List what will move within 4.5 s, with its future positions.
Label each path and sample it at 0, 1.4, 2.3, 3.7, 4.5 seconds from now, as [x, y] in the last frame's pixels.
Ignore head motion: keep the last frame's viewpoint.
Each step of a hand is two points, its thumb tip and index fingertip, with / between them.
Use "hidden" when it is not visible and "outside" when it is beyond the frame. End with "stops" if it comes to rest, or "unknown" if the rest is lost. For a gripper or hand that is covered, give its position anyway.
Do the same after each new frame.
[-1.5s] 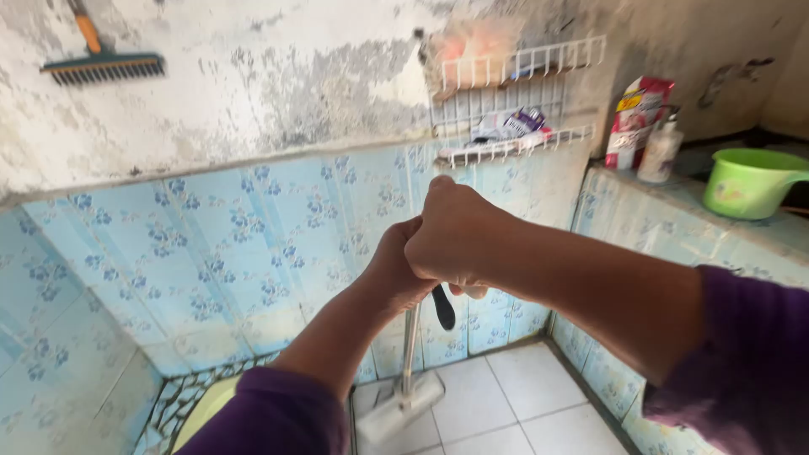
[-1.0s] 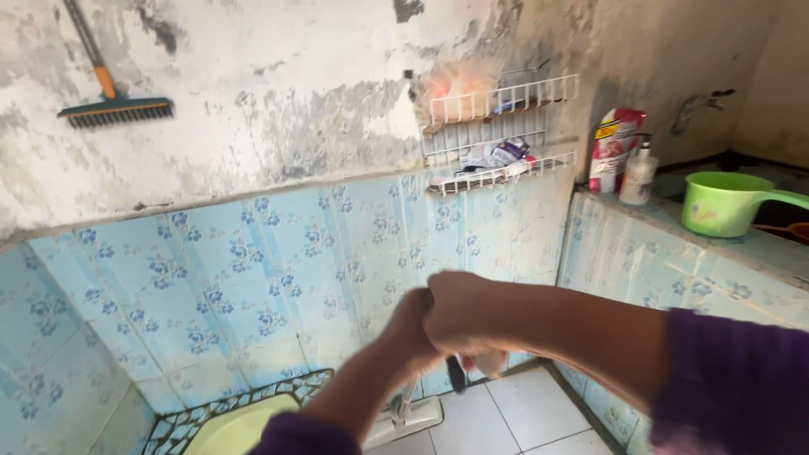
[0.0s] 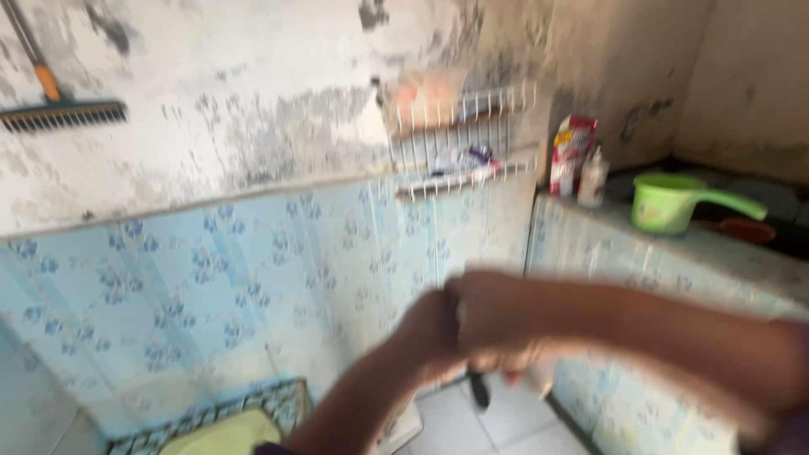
white flat mop with metal pole: [407, 417] outside outside outside outside
left hand: [504, 344]/[488, 306] [483, 358]/[467, 336] outside/[539, 410] [358, 377]/[348, 349] [445, 429]/[442, 395]
right hand: [468, 352]/[448, 304] [455, 365]/[431, 306] outside/[473, 382] [281, 410]/[316, 371] [405, 443]/[411, 454]

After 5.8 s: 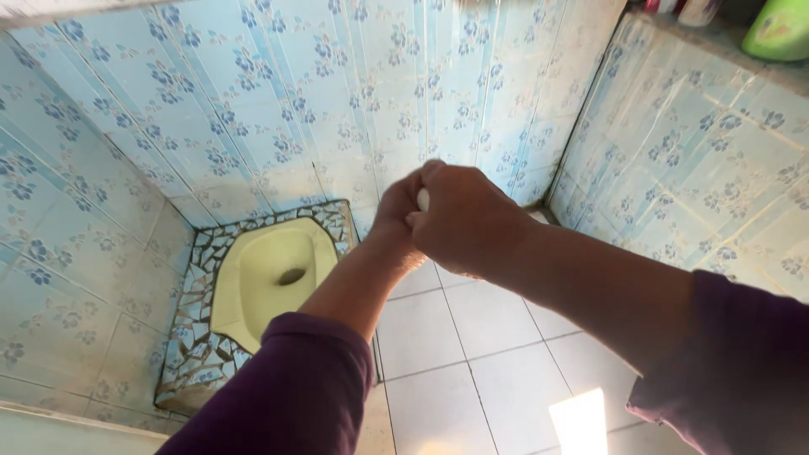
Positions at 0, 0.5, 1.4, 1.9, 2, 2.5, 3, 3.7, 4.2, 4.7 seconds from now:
white flat mop with metal pole: [422, 200] [482, 249] [548, 251] [497, 220] [468, 249] [452, 273] [424, 183] [426, 253] [430, 236] [449, 228]
left hand: [428, 173]/[438, 178] [587, 178]/[580, 141] [636, 206]/[622, 173] [561, 178]/[556, 139] [527, 197]/[521, 157] [532, 208]/[518, 176] [458, 201]/[454, 171] [501, 179]/[486, 144] [464, 251]/[447, 217] [517, 160]/[494, 112]
right hand: [416, 223]/[426, 206] [553, 136]/[581, 160] [659, 159]/[670, 180] [545, 136]/[549, 145] [506, 179]/[500, 176] [491, 180]/[497, 188] [420, 199]/[429, 188] [463, 185]/[460, 166] [447, 256]/[428, 201] [497, 134]/[486, 132]

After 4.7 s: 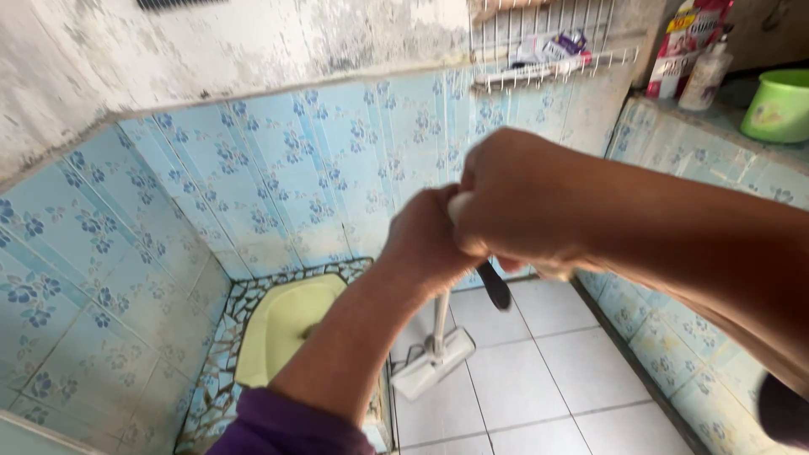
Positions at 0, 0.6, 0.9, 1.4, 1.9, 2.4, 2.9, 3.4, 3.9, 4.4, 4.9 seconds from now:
white flat mop with metal pole: [442, 306] [439, 291] [442, 343] [477, 327] [552, 251] [417, 323] [554, 245] [469, 323] [690, 238] [552, 319] [652, 350]
left hand: [501, 249]/[485, 207] [476, 314]/[454, 271] [543, 280]/[536, 241] [502, 324]/[492, 310] [590, 292]/[568, 251] [498, 324]/[487, 316] [591, 289]/[565, 248] [531, 324]/[525, 339] [763, 279]/[730, 224] [663, 308]/[635, 297] [764, 309]/[736, 253]
right hand: [472, 239]/[469, 232] [447, 317]/[437, 274] [515, 274]/[505, 256] [508, 366]/[487, 298] [568, 274]/[556, 267] [503, 353]/[487, 297] [568, 278]/[555, 256] [556, 388]/[529, 325] [713, 260]/[690, 224] [679, 347]/[648, 297] [755, 277]/[729, 254]

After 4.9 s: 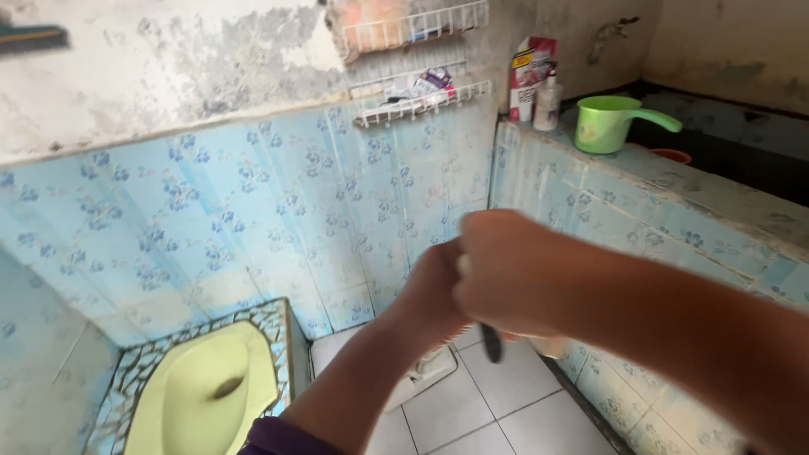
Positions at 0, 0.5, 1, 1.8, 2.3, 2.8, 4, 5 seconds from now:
white flat mop with metal pole: [427, 367] [443, 306] [374, 302] [390, 293] [436, 252] [420, 284] [517, 262] [514, 264]
left hand: [512, 314]/[502, 268] [469, 324]/[459, 291] [405, 312]/[398, 289] [412, 313]/[410, 285] [462, 278]/[455, 249] [499, 297]/[497, 270] [611, 268]/[604, 235] [601, 269]/[594, 237]
right hand: [473, 292]/[470, 273] [460, 326]/[426, 277] [380, 315]/[372, 282] [400, 312]/[396, 275] [425, 267]/[435, 262] [488, 304]/[486, 285] [599, 264]/[605, 238] [580, 262]/[585, 227]

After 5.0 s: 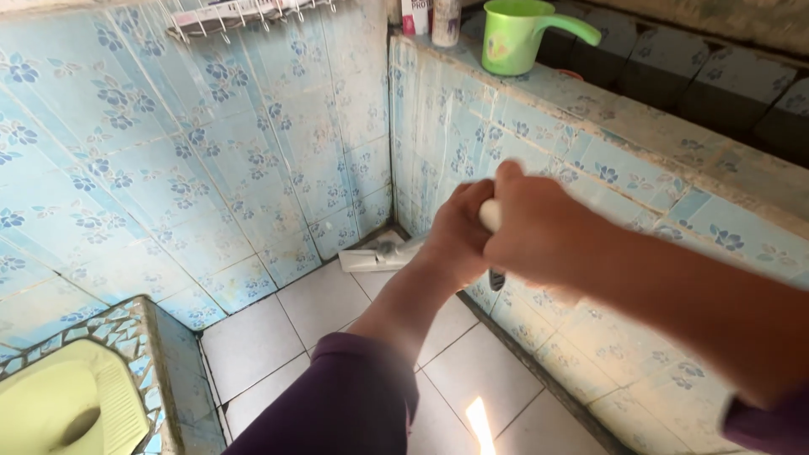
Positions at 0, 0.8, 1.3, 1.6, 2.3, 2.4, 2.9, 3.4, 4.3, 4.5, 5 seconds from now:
white flat mop with metal pole: [415, 248] [419, 275] [409, 289] [545, 231] [407, 307] [418, 262] [295, 339] [241, 302] [116, 327] [167, 354] [113, 352]
left hand: [531, 241]/[519, 194] [582, 236]/[565, 183] [528, 329]/[509, 268] [587, 287]/[549, 240] [455, 343]/[438, 278] [454, 328]/[434, 277] [338, 354]/[326, 308] [280, 350]/[287, 290] [178, 374]/[195, 313] [221, 382]/[224, 325] [142, 426]/[175, 355]
right hand: [509, 246]/[510, 184] [563, 243]/[557, 204] [520, 341]/[482, 238] [584, 313]/[546, 247] [397, 368]/[345, 233] [483, 338]/[427, 258] [308, 366]/[281, 275] [239, 392]/[237, 314] outside/[110, 352] [152, 422]/[138, 371] outside/[138, 359]

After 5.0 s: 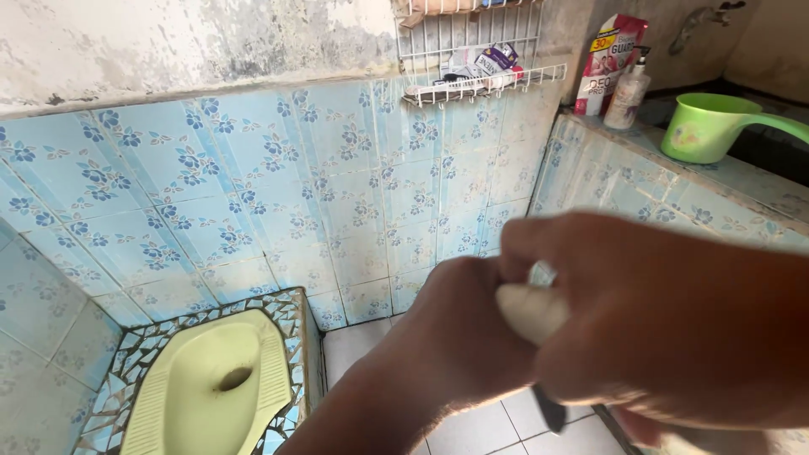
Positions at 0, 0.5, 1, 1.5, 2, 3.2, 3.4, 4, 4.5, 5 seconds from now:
white flat mop with metal pole: [528, 311] [444, 359] [495, 352] [421, 386] [605, 440] outside outside [385, 391] [333, 443] [360, 425]
left hand: [566, 360]/[545, 327] [477, 378]/[466, 349] [545, 392]/[509, 374] [458, 412]/[451, 366] outside/[615, 435] outside/[455, 447] outside [441, 433]/[430, 385] [397, 444]/[383, 411] [437, 415]/[408, 368]
right hand: [551, 369]/[528, 321] [454, 408]/[437, 352] [486, 407]/[496, 358] [428, 426]/[409, 369] outside outside outside outside/[372, 404] outside/[337, 405] outside/[371, 432]

